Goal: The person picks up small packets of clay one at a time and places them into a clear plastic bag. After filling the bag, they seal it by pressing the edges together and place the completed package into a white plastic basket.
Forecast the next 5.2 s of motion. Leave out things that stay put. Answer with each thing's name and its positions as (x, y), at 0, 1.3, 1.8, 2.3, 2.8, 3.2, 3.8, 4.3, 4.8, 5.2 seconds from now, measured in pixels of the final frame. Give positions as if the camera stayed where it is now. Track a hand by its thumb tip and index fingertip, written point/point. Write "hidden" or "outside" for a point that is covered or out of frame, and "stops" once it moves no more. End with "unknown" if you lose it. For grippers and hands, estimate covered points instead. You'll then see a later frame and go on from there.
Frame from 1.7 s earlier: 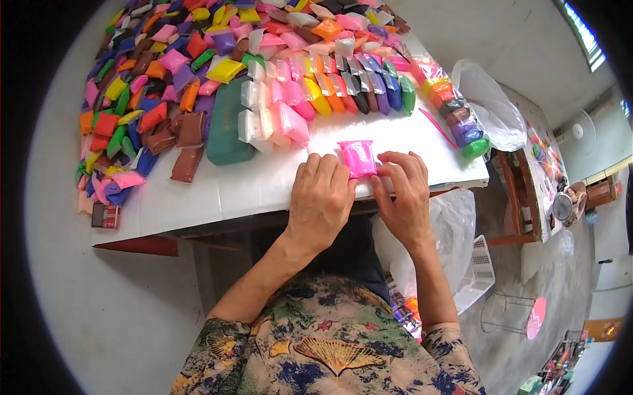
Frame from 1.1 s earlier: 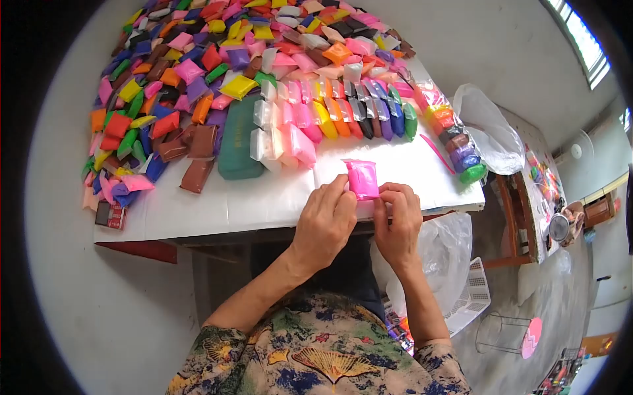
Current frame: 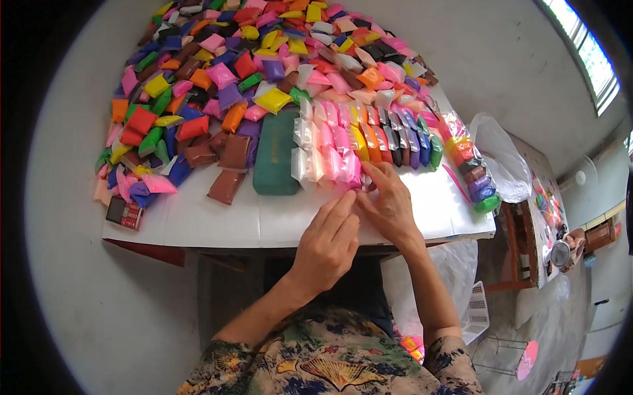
yellow clay packet: (273, 100) (315, 119) (412, 217) (396, 207) (407, 214) (404, 212) (405, 215) (386, 171) (364, 166) (366, 170)
left hand: (352, 231)/(353, 217) (312, 142)/(317, 84) (394, 213)/(416, 200) (373, 222)/(393, 209) (384, 237)/(386, 223) (388, 233)/(387, 228) (385, 232)/(392, 224) (358, 226)/(365, 210) (355, 234)/(363, 217) (318, 109)/(319, 99)
right hand: (357, 191)/(363, 164) (396, 193)/(398, 176) (427, 224)/(425, 206) (390, 240)/(400, 203) (421, 236)/(432, 219) (412, 232)/(420, 227) (413, 224)/(424, 207) (383, 186)/(396, 174) (366, 187)/(374, 167) (379, 197)/(390, 179)

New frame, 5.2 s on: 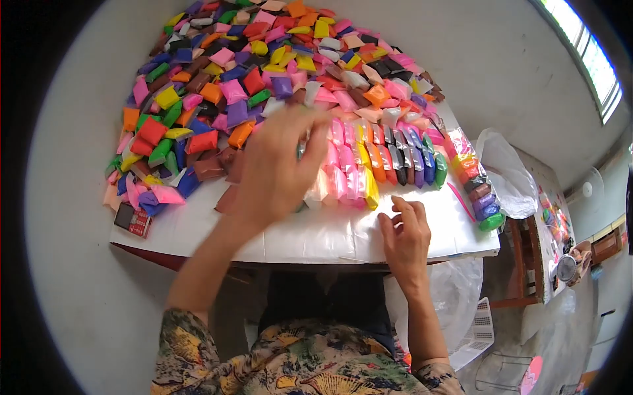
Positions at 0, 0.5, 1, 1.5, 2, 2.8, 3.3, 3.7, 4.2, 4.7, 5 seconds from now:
orange clay packet: (377, 96) (383, 94) (437, 96) (426, 221) (413, 224) (423, 227) (426, 224) (414, 212) (382, 189) stops
left hand: (321, 131)/(322, 121) (377, 95)/(370, 89) (428, 99)/(429, 77) (419, 234)/(416, 219) (405, 242)/(407, 233) (413, 244)/(411, 241) (412, 252)/(413, 245) (399, 248)/(400, 237) (378, 247)/(379, 234) (369, 252)/(374, 247) (320, 240)/(324, 229)
right hand: (382, 216)/(393, 198) (388, 217)/(395, 208) (408, 216)/(415, 204) (431, 221)/(434, 213) (410, 238)/(421, 211) (430, 246)/(436, 240) (434, 248)/(439, 230) (408, 228)/(413, 213) (382, 208)/(392, 183) (385, 204)/(391, 190) (384, 210)/(394, 192)

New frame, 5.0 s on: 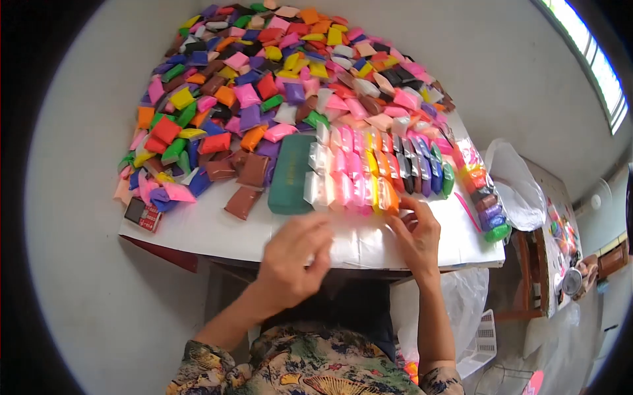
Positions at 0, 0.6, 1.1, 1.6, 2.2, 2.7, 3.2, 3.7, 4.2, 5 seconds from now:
red clay packet: (267, 86) (267, 86) (263, 90) (379, 177) (429, 240) (436, 242) (434, 240) (430, 238) (417, 207) (396, 195)
left hand: (325, 243)/(328, 232) (251, 105)/(253, 95) (256, 85)/(263, 82) (353, 183)/(371, 169) (402, 259)/(414, 245) (416, 257)/(417, 246) (418, 254)/(417, 251) (418, 264)/(419, 255) (389, 256)/(394, 242) (385, 259)/(391, 250)
right hand: (390, 217)/(400, 200) (399, 229)/(406, 216) (401, 225)/(406, 217) (421, 245)/(458, 208) (419, 258)/(432, 234) (434, 263)/(454, 239) (437, 260)/(442, 259) (429, 252)/(443, 236) (412, 226)/(422, 202) (400, 215)/(409, 194)

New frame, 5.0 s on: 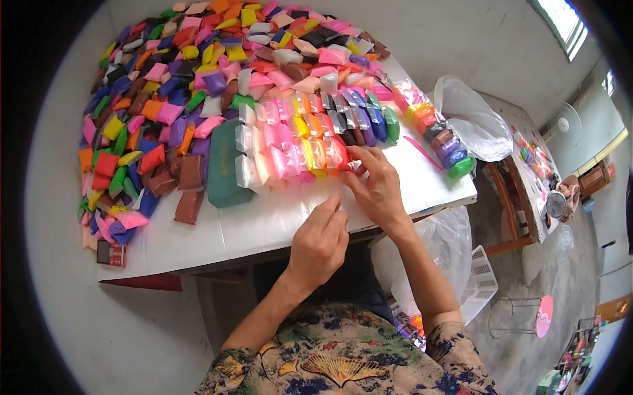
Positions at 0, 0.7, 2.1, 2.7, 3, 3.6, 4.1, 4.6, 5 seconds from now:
black clay packet: (181, 69) (181, 69) (264, 95) (393, 188) (387, 186) (388, 185) (389, 185) (390, 184) (399, 190)
left hand: (340, 223)/(343, 212) (170, 147)/(175, 142) (254, 126)/(239, 97) (361, 199)/(358, 188) (361, 200)/(360, 197) (368, 209)/(369, 195) (372, 205)/(370, 202) (374, 207)/(374, 203) (372, 217)/(377, 195)
right hand: (346, 174)/(351, 149) (365, 186)/(370, 165) (378, 170)/(379, 156) (395, 185)/(412, 165) (377, 204)/(385, 174) (398, 186)/(411, 173) (398, 207)/(407, 201) (398, 203)/(404, 202) (399, 199)/(399, 205)

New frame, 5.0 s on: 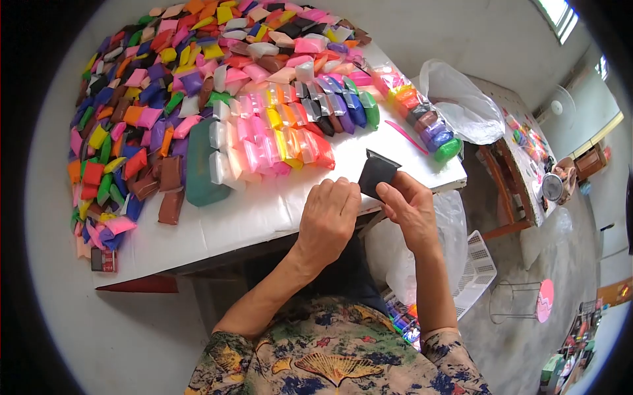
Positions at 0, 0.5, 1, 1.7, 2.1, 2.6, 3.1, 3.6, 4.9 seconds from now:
black clay packet: (377, 176) (339, 140) (331, 144) stops
brown clay packet: (205, 92) (205, 92) (205, 92) (205, 92) (213, 97) (239, 112) (377, 173) (368, 171) (374, 172)
left hand: (351, 206)/(354, 183) (323, 200)/(323, 188) (320, 206)/(321, 197) (153, 158)/(155, 154) (218, 77)/(204, 80) (236, 126)/(238, 100) (367, 199)/(370, 181) (354, 201)/(359, 188) (356, 199)/(357, 188)
right hand: (378, 185)/(380, 192) (342, 161)/(351, 144) (342, 165)/(346, 142) (359, 171)/(361, 157) (359, 170)/(360, 160) (368, 166)/(367, 152) (390, 178)/(393, 159) (366, 190)/(370, 158) (389, 192)/(395, 184)

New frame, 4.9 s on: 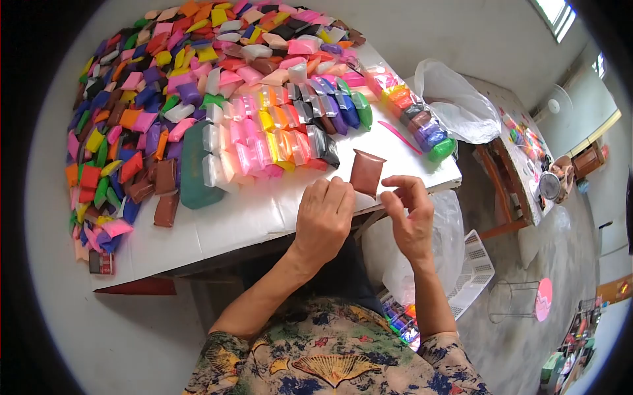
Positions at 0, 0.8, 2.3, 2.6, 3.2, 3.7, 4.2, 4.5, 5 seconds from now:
brown clay packet: (366, 173) (341, 138) stops
purple clay packet: (152, 139) (152, 139) (152, 139) (156, 134) (140, 131) (381, 199) (369, 187) (369, 186) (377, 187)
left hand: (348, 200)/(349, 189) (344, 187)/(340, 171) (169, 164)/(168, 152) (164, 135)/(149, 129) (146, 140)/(133, 120) (365, 204)/(382, 180) (349, 201)/(351, 188) (357, 205)/(357, 189) (366, 209)/(363, 190)
right hand: (381, 193)/(388, 185) (348, 159)/(355, 145) (362, 168)/(365, 153) (364, 167)/(365, 154) (364, 170)/(366, 153) (382, 210)/(384, 177) (369, 207)/(371, 173) (366, 209)/(371, 176) (392, 211)/(403, 195)

